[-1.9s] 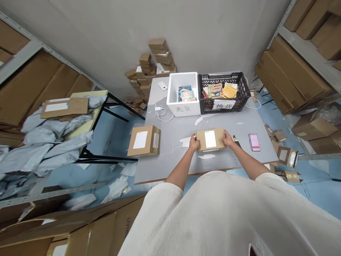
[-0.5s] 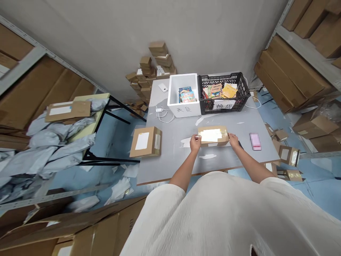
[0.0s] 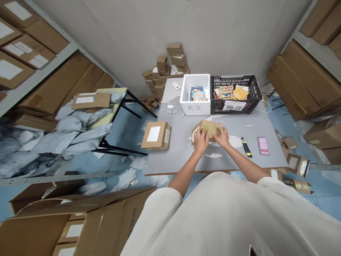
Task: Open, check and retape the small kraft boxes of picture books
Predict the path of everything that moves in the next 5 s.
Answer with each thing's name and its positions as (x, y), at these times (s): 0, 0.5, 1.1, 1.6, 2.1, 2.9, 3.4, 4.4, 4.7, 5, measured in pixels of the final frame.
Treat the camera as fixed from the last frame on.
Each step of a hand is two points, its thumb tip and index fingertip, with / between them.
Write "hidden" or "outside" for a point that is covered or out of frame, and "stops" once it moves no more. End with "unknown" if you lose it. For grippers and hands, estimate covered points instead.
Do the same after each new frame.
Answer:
small kraft box with white label: (208, 132) (220, 129) (219, 130) (205, 132) (218, 134) stops
black and yellow utility knife: (246, 147) (246, 147) (246, 147) (246, 147) (246, 147) (245, 145) (245, 143) (217, 132) stops
left hand: (208, 134)/(208, 131) (213, 133)/(214, 129) (226, 135)/(227, 131) (194, 134)/(193, 130) (204, 138)/(204, 134) (213, 146)/(215, 140) (213, 146)/(214, 139) (213, 149)/(218, 139) stops
right hand: (212, 134)/(215, 128) (225, 134)/(226, 126) (232, 128)/(228, 129) (214, 136)/(213, 134) (227, 139)/(226, 135) (245, 151)/(246, 148) (244, 151)/(245, 148) (220, 133)/(219, 132) stops

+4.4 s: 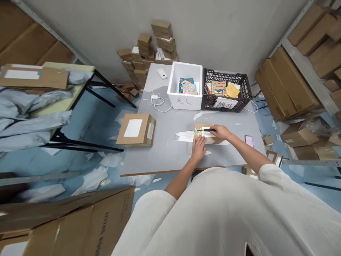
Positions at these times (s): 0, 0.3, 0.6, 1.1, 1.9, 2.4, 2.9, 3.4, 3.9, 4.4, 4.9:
black and yellow utility knife: (209, 130) (206, 130) (206, 130) (206, 129) (218, 130) (235, 131) (240, 139) (238, 140) (239, 136) (234, 132) (236, 137)
left hand: (203, 147)/(208, 138) (203, 147)/(208, 137) (203, 147)/(208, 137) (203, 148)/(208, 137) (203, 146)/(206, 138) (204, 145)/(206, 137) (215, 138)/(215, 131) (215, 139)/(215, 132) (214, 142)/(214, 133) stops
right hand: (211, 132)/(209, 130) (210, 131)/(208, 130) (209, 131)/(208, 130) (209, 131)/(208, 130) (220, 131)/(218, 131) (236, 132)/(234, 132) (237, 141)/(235, 142) (233, 143)/(231, 144) (232, 138)/(230, 139) (231, 133)/(228, 133) (231, 139)/(230, 140)

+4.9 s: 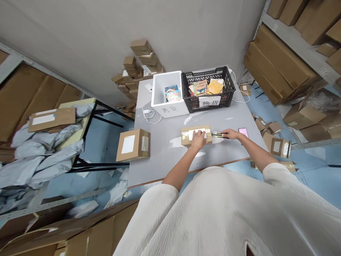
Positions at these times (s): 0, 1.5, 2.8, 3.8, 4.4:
small kraft box with white label: (196, 135) (196, 135) (199, 132) (200, 128) (197, 135)
black and yellow utility knife: (220, 134) (218, 134) (208, 125) (212, 128) (211, 130)
left hand: (205, 142)/(206, 134) (203, 133)/(204, 125) (196, 142)/(198, 136) (206, 135)/(201, 126) (197, 144)/(201, 132)
right hand: (220, 136)/(221, 137) (220, 135)/(219, 130) (209, 128)/(209, 126) (212, 132)/(213, 132) (211, 132)/(213, 133)

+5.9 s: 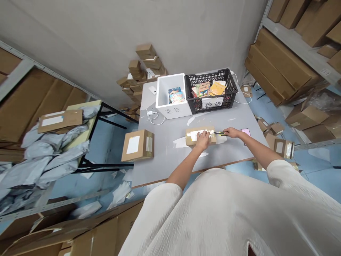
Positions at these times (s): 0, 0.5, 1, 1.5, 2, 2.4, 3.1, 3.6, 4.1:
black and yellow utility knife: (222, 134) (223, 136) (221, 135) (223, 138) (222, 135) (227, 130) (219, 124) (222, 130) (223, 130)
left hand: (208, 143)/(210, 135) (208, 142)/(210, 134) (205, 134)/(207, 127) (206, 135)/(208, 127) (206, 135)/(208, 127) (206, 136)/(207, 128) (197, 141)/(191, 133) stops
right hand: (223, 134)/(224, 137) (225, 137)/(225, 138) (224, 137)/(221, 135) (225, 140)/(222, 135) (223, 137)/(221, 133) (228, 133)/(228, 128) (219, 129)/(220, 127) (222, 134)/(224, 133) (223, 133)/(224, 132)

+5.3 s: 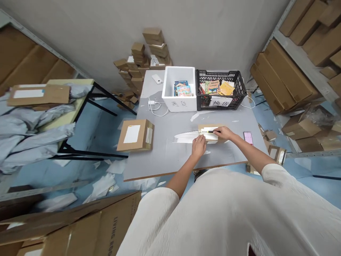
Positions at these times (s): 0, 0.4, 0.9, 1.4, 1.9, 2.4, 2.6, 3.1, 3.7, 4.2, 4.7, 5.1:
small kraft box with white label: (212, 134) (212, 134) (213, 133) (213, 134) (213, 133) (212, 133) (211, 132) (211, 133) (205, 134) stops
black and yellow utility knife: (213, 132) (210, 130) (213, 130) (219, 130) (232, 130) (242, 129) (243, 128) (234, 130) (224, 133) (229, 139) (230, 134) (228, 137)
left hand: (204, 144)/(207, 137) (204, 144)/(207, 136) (204, 144)/(207, 135) (204, 142)/(206, 135) (204, 142)/(205, 135) (217, 140)/(216, 131) (222, 140)/(221, 131) (221, 140)/(220, 132) (213, 143)/(214, 134) (214, 141)/(215, 133) (211, 132)/(213, 126) (211, 133)/(214, 125)
right hand: (213, 132)/(211, 133) (210, 132)/(210, 132) (213, 131)/(213, 132) (219, 132)/(221, 134) (235, 130)/(236, 132) (243, 128)/(244, 132) (242, 130)/(244, 131) (236, 132)/(236, 132) (228, 134)/(227, 136) (229, 140)/(229, 142) (232, 135)/(232, 137) (228, 140)/(227, 137)

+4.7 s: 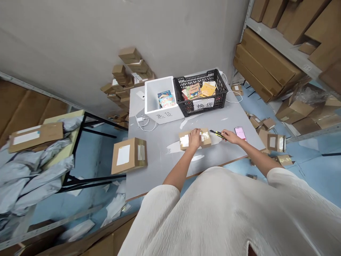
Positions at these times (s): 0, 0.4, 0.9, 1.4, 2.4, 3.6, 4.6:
black and yellow utility knife: (218, 134) (218, 137) (217, 136) (226, 127) (209, 131) (209, 132) (214, 133)
left hand: (199, 136)/(201, 129) (200, 136)/(201, 128) (201, 137)/(201, 129) (201, 136)/(201, 130) (195, 142)/(192, 134) (198, 148)/(202, 135) (202, 146)/(202, 137)
right hand: (220, 134)/(222, 136) (219, 141)/(217, 137) (218, 139)/(217, 135) (226, 130)/(226, 126) (210, 133)/(210, 132) (208, 134)/(209, 134) (214, 136)/(214, 134)

